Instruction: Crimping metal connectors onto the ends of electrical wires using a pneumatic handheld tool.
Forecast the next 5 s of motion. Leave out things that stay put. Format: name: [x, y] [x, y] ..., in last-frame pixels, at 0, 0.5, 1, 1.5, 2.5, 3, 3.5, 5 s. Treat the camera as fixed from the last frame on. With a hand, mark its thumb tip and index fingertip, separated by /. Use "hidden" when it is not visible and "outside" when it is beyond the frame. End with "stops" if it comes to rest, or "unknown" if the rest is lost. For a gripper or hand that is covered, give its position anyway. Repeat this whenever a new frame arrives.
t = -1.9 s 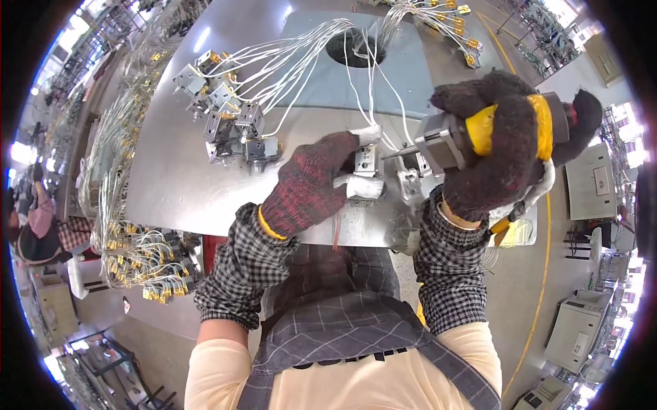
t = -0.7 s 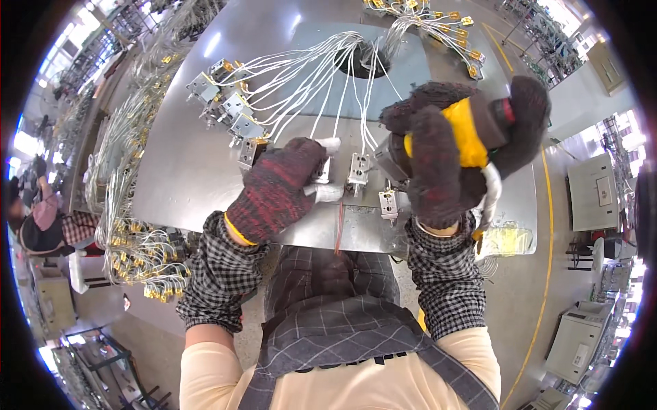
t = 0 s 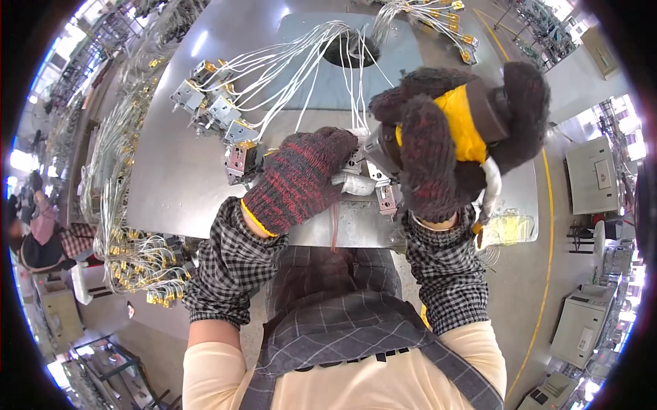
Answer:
pneumatic tool with yellow tape: [450, 125] [448, 121] [471, 123] [453, 123] [448, 128] [446, 126] [467, 117] [485, 124]
metal switch with white lead: [241, 161] [287, 165] [344, 158] [356, 159] [351, 162] [351, 162] [351, 162] hidden
metal switch with white lead: hidden hidden [245, 161] [245, 161] [245, 161] [309, 156] [349, 157] [393, 164]
metal switch with white lead: hidden hidden [247, 130] [247, 130] [256, 134] [231, 162] [231, 162] [348, 162]
left hand: [368, 192]/[355, 143] [300, 188]/[293, 132] [358, 186]/[341, 140] [358, 187]/[354, 141] [273, 149]/[246, 109] [324, 179]/[319, 127] [370, 192]/[346, 138] [360, 198]/[351, 127]
right hand: [498, 127]/[461, 71] [493, 124]/[501, 63] [516, 109]/[539, 83] [467, 126]/[524, 65] [500, 79]/[416, 59] [468, 94]/[452, 40] [467, 83]/[546, 65] [514, 110]/[561, 80]

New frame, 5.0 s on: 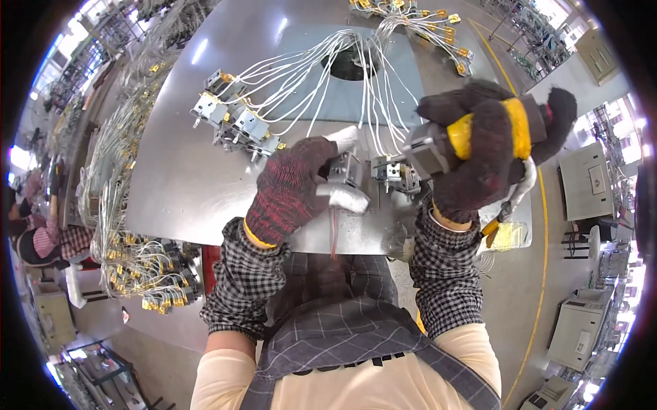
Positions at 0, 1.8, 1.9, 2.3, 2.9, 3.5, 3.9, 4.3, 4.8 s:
pneumatic tool with yellow tape: [480, 133] [456, 125] [453, 124] [437, 132] [489, 133] [481, 129] [446, 131] [440, 131] [442, 123]
metal switch with white lead: hidden [272, 153] [272, 153] [298, 170] [358, 160] [352, 160] [357, 166] [350, 169] [350, 169]
metal switch with white lead: hidden hidden hidden hidden hidden hidden hidden [297, 171] [309, 164]
left hand: [358, 206]/[350, 136] [356, 189]/[352, 148] [356, 189]/[352, 149] [298, 178]/[297, 136] [361, 187]/[353, 137] [364, 193]/[348, 142] [366, 197]/[354, 148] [295, 189]/[287, 147] [321, 182]/[308, 140]
right hand: [508, 120]/[553, 89] [456, 109]/[535, 75] [457, 108]/[535, 75] [469, 110]/[540, 78] [493, 115]/[550, 90] [513, 129]/[562, 98] [459, 113]/[535, 67] [445, 107]/[522, 58] [452, 101]/[519, 60]

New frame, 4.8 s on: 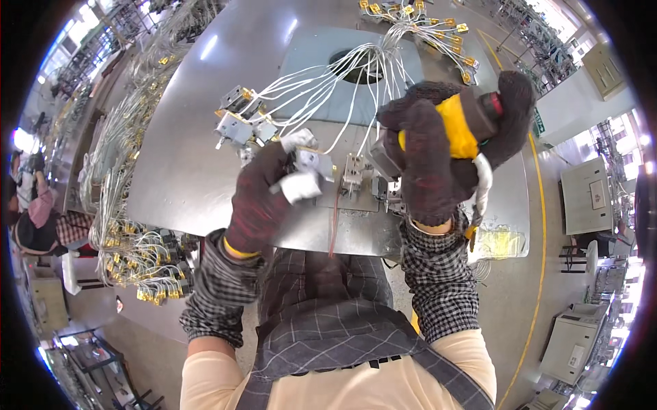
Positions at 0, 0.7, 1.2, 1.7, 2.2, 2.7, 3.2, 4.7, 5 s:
pneumatic tool with yellow tape: [443, 129] [446, 132] [442, 128] [488, 136] [453, 136] [443, 130] [439, 130] [496, 140] [459, 131]
metal switch with white lead: [313, 164] [361, 168] [354, 172] hidden hidden hidden hidden hidden hidden
metal switch with white lead: hidden [258, 140] [256, 129] [368, 179] [360, 170] [354, 171] [354, 171] hidden hidden
metal switch with white lead: hidden hidden hidden hidden hidden hidden [271, 139] [361, 171] [356, 167]
left hand: [324, 182]/[313, 141] [372, 197]/[356, 155] [271, 135]/[258, 100] [368, 201]/[359, 153] [362, 194]/[357, 155] [298, 173]/[292, 138] [282, 155]/[276, 116] [372, 193]/[368, 143] [364, 194]/[352, 149]
right hand: [454, 108]/[521, 72] [421, 113]/[515, 73] [415, 112]/[503, 79] [489, 119]/[552, 91] [446, 110]/[529, 81] [419, 98]/[508, 69] [414, 111]/[504, 76] [515, 116]/[526, 97] [463, 110]/[533, 87]

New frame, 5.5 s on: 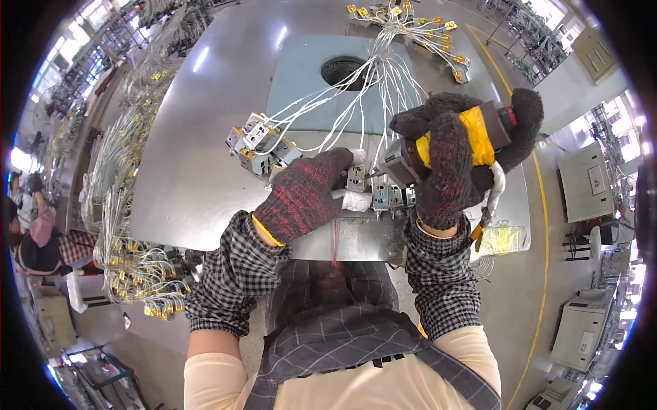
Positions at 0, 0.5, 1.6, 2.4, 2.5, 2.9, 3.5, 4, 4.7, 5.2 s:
pneumatic tool with yellow tape: [454, 141] [439, 147] [440, 148] [448, 139] [443, 140] [478, 140] [421, 131] [454, 140] [443, 135] [437, 143]
metal switch with white lead: hidden hidden [244, 152] [266, 159] [270, 151] [352, 195] [343, 183] [356, 176] stops
metal switch with white lead: hidden hidden hidden hidden hidden hidden hidden hidden [268, 157] [276, 147]
left hand: [368, 204]/[352, 160] [283, 142]/[269, 108] [251, 177]/[257, 142] [256, 194]/[267, 123] [246, 176]/[264, 107] [351, 213]/[355, 164] [345, 208]/[346, 161] [357, 197]/[350, 160] [279, 175]/[283, 123] [274, 180]/[297, 146]
right hand: [434, 123]/[512, 91] [415, 143]/[505, 100] [429, 133]/[469, 92] [460, 117]/[413, 103] [465, 112]/[422, 89] [482, 117]/[531, 90] [391, 118]/[436, 68] [479, 125]/[515, 77] [450, 109]/[428, 77] [425, 115]/[521, 81]

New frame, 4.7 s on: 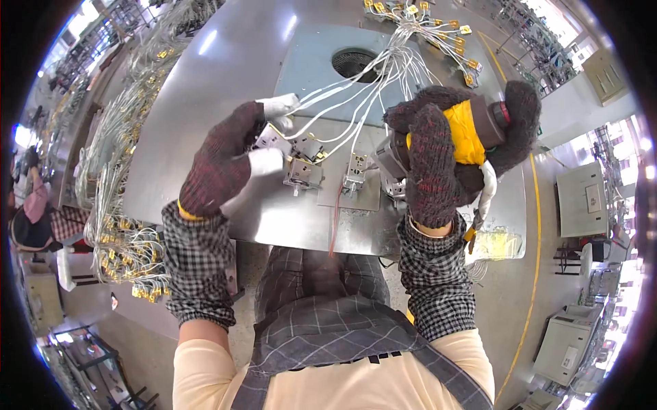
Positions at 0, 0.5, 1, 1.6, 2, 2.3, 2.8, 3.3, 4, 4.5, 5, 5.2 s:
pneumatic tool with yellow tape: [454, 133] [449, 140] [449, 142] [487, 133] [468, 137] [470, 142] [450, 135] [454, 140] [497, 138] [468, 137] [411, 135] [440, 139]
metal switch with white lead: [271, 140] [280, 132] [286, 126] [364, 179] [358, 169] [357, 171] [353, 170] [353, 170] [353, 170] hidden hidden hidden
metal switch with white lead: [303, 174] [303, 174] [303, 174] [303, 174] [303, 174] [303, 174] [301, 174] [311, 174] [356, 172] [351, 168] hidden hidden
metal switch with white lead: hidden hidden hidden hidden hidden hidden hidden hidden hidden hidden [348, 188] [361, 186]
left hand: [281, 160]/[289, 108] [273, 166]/[300, 133] [293, 142]/[289, 119] [359, 205]/[367, 148] [372, 204]/[360, 157] [369, 204]/[358, 155] [307, 201]/[295, 144] [324, 200]/[318, 149] [360, 199]/[356, 147] [360, 194]/[347, 151] [359, 207]/[345, 155] [360, 211]/[350, 164]
right hand: [463, 108]/[443, 74] [441, 110]/[535, 89] [439, 111]/[502, 81] [498, 110]/[542, 90] [468, 120]/[544, 100] [441, 124]/[532, 99] [406, 114]/[503, 83] [442, 120]/[508, 81] [504, 124]/[555, 105] [447, 117]/[532, 97] [368, 123]/[440, 74] [391, 127]/[489, 78]

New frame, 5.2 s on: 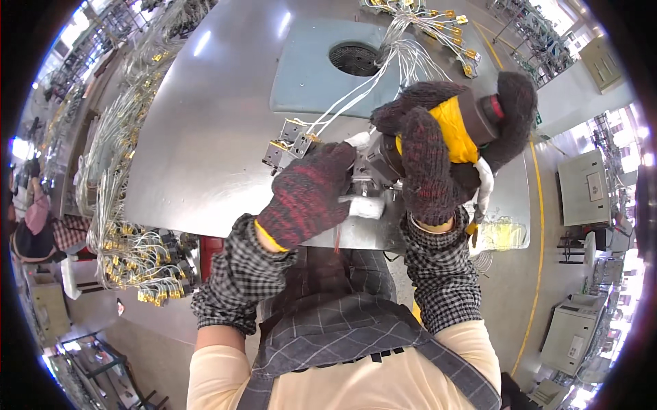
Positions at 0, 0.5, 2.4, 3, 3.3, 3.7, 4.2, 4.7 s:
pneumatic tool with yellow tape: [443, 131] [481, 130] [232, 48] [477, 104] [476, 123] [469, 124] [453, 127] [505, 143]
metal switch with white lead: hidden hidden hidden [346, 154] [350, 157] [357, 161] [354, 163] hidden
metal switch with white lead: [295, 135] [295, 135] [295, 135] [295, 135] [295, 135] [305, 142] [318, 151] [373, 166]
left hand: [364, 205]/[352, 158] [377, 208]/[366, 166] [237, 149]/[234, 108] [350, 189]/[343, 135] [365, 181]/[353, 136] [371, 189]/[357, 144] [322, 179]/[327, 126] [374, 198]/[368, 143]
right hand: [395, 121]/[491, 69] [485, 106]/[544, 86] [205, 58]/[218, 9] [475, 89]/[548, 82] [472, 99]/[548, 86] [429, 106]/[519, 74] [400, 116]/[495, 73] [508, 113]/[562, 100]

